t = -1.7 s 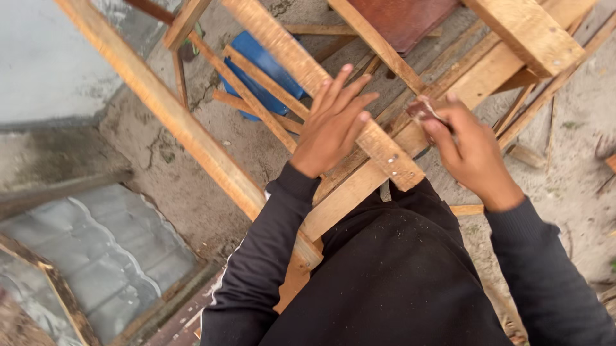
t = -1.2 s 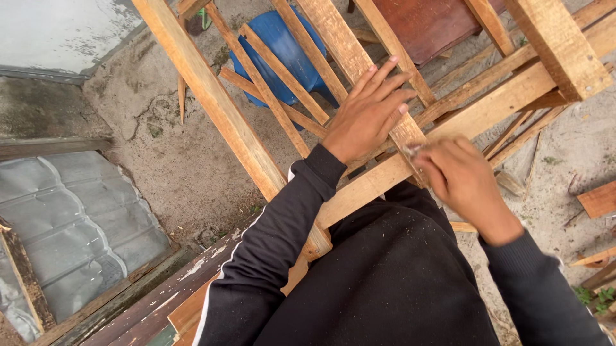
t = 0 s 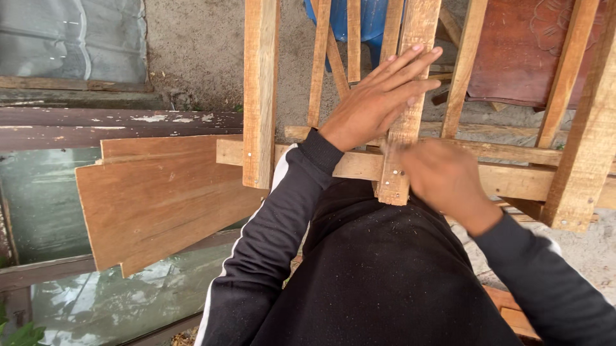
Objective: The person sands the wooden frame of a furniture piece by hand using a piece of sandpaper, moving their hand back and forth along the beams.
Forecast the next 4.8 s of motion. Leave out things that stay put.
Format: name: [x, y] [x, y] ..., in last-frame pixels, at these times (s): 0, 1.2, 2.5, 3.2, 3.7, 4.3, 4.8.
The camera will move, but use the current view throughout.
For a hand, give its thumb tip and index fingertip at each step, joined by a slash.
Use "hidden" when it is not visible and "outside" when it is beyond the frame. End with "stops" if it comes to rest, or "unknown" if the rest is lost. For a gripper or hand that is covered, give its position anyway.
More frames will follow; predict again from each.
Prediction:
small reddish-brown piece of sandpaper: [390, 148] [391, 166] hidden [356, 149] [324, 145] [285, 141] hidden
left hand: [416, 101]/[440, 83] [293, 130]/[300, 125] [273, 116]/[281, 114] [264, 110]/[271, 112] [269, 108]/[278, 108] [272, 103]/[280, 104] [274, 102]/[282, 101]
right hand: [404, 159]/[392, 154] [395, 174]/[394, 173] [339, 157]/[341, 151] [346, 153]/[349, 154] [305, 146]/[313, 144] [296, 139]/[296, 140] [290, 145]/[294, 144]

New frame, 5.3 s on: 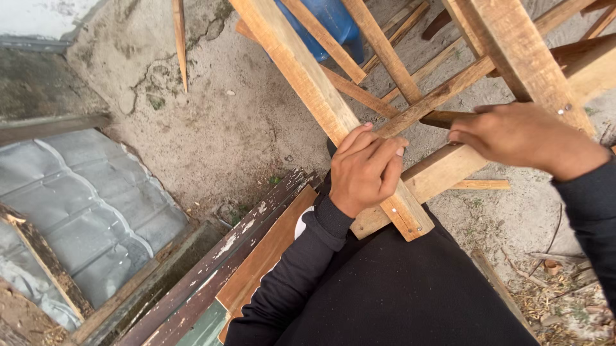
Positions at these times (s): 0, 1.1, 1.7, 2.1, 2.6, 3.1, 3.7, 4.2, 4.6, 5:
small reddish-brown piece of sandpaper: hidden [443, 159] [475, 140] [478, 142] [479, 156] [460, 146] [501, 146] [452, 179] [471, 177] [449, 209]
left hand: [396, 149]/[404, 142] [402, 149]/[409, 145] [405, 150]/[412, 147] [406, 150]/[411, 148] [403, 150]/[409, 147] [419, 149]/[420, 146] [428, 141]/[425, 139] [427, 139]/[423, 137] [430, 142]/[428, 141] [405, 127]/[403, 120]
right hand: [458, 146]/[468, 148] [415, 183]/[427, 182] [482, 149]/[498, 133] [487, 148]/[491, 145] [494, 160]/[489, 157] [456, 147]/[467, 154] [509, 132]/[507, 149] [460, 179]/[452, 181] [469, 181]/[469, 182] [452, 182]/[454, 194]

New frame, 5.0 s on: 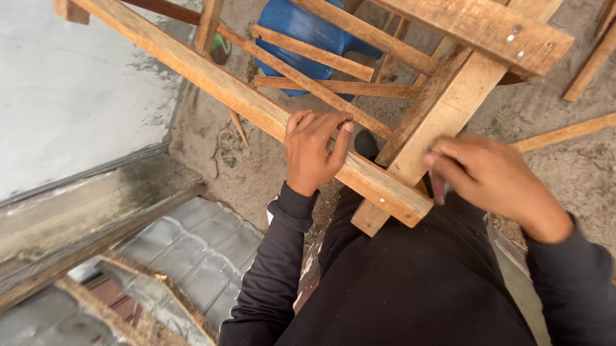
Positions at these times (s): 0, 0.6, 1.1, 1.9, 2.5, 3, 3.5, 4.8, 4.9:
small reddish-brown piece of sandpaper: [437, 185] [382, 178] [368, 179] [350, 180] [359, 181] [354, 175] [350, 168] hidden hidden
left hand: [348, 124]/[349, 118] [321, 129]/[324, 119] [315, 114]/[312, 120] [303, 133]/[311, 129] [286, 115]/[283, 118] [291, 116]/[291, 118] [280, 120]/[295, 114] [257, 86]/[261, 82] [254, 85]/[259, 79]
right hand: [428, 156]/[438, 167] [370, 187]/[382, 192] [346, 175]/[358, 146] [366, 169]/[361, 190] [374, 181]/[368, 183] [318, 142]/[318, 149] [353, 162]/[358, 173] [305, 142]/[328, 116] [296, 127]/[315, 100]

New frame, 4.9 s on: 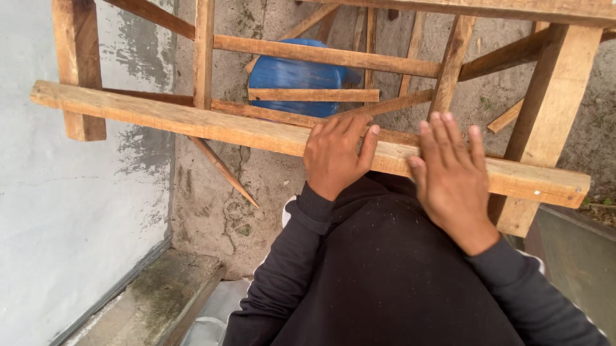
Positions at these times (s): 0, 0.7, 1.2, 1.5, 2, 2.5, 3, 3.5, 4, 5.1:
small reddish-brown piece of sandpaper: hidden hidden hidden hidden hidden hidden hidden hidden [499, 196] [450, 187]
left hand: [374, 127]/[369, 120] [381, 129]/[375, 126] [376, 130]/[370, 127] [377, 126]/[371, 126] [379, 127]/[371, 122] [381, 129]/[372, 129] [381, 132]/[375, 134] [381, 127]/[373, 129] [376, 128]/[370, 123] [370, 126]/[363, 125]
right hand: [412, 155]/[426, 121] [406, 154]/[420, 120] [424, 164]/[438, 126] [396, 163]/[419, 124] [385, 171]/[410, 125] [402, 173]/[429, 123] [429, 173]/[454, 129] [446, 190]/[446, 145] [490, 208]/[468, 157] [439, 190]/[425, 147]

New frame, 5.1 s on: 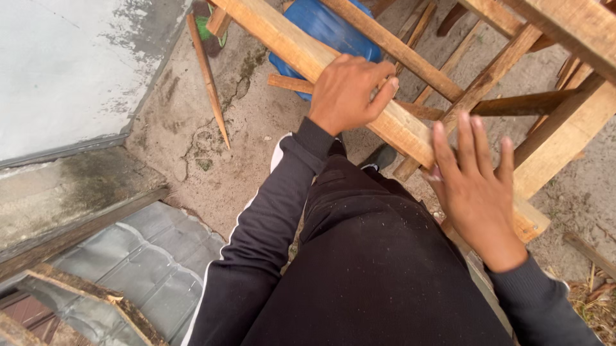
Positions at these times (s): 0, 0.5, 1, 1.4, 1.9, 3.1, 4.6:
small reddish-brown piece of sandpaper: [435, 174] [396, 141] [411, 162] [387, 141] [377, 132] [406, 159] [304, 71]
left hand: [394, 80]/[387, 79] [392, 76]/[386, 74] [371, 47]/[369, 44] [345, 25]/[345, 25] [333, 9]/[332, 20] [339, 13]/[335, 22] outside
right hand: [423, 175]/[434, 125] [376, 145]/[391, 94] [404, 154]/[408, 105] [389, 144]/[392, 88] [375, 133]/[390, 80] [397, 157]/[411, 108] [286, 83]/[309, 22]

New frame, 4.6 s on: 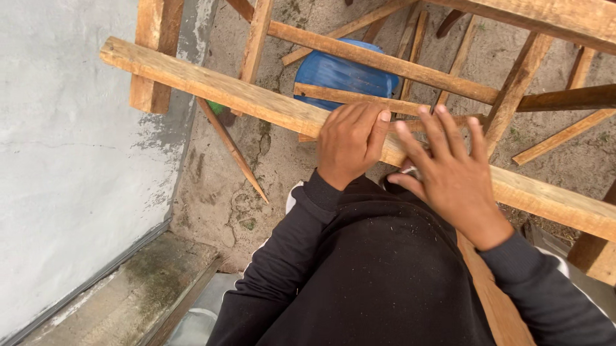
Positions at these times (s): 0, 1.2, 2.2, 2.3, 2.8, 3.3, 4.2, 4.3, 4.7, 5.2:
small reddish-brown piece of sandpaper: [406, 170] [396, 165] [398, 162] [399, 166] [360, 159] [338, 149] [297, 132] [291, 128] [279, 129] [245, 117]
left hand: [385, 114]/[382, 109] [302, 86]/[307, 85] [310, 94]/[311, 94] [311, 94]/[311, 94] [309, 88]/[310, 93] [302, 81]/[302, 87] [278, 84]/[283, 78] [250, 72]/[260, 64] [234, 67]/[253, 57] [191, 49]/[208, 51]
right hand: [388, 183]/[398, 125] [399, 168]/[382, 125] [391, 184]/[395, 127] [391, 181]/[394, 122] [354, 163]/[358, 100] [328, 149]/[335, 93] [281, 142]/[284, 82] [280, 138]/[279, 80] [273, 136]/[269, 79] [242, 123]/[238, 62]

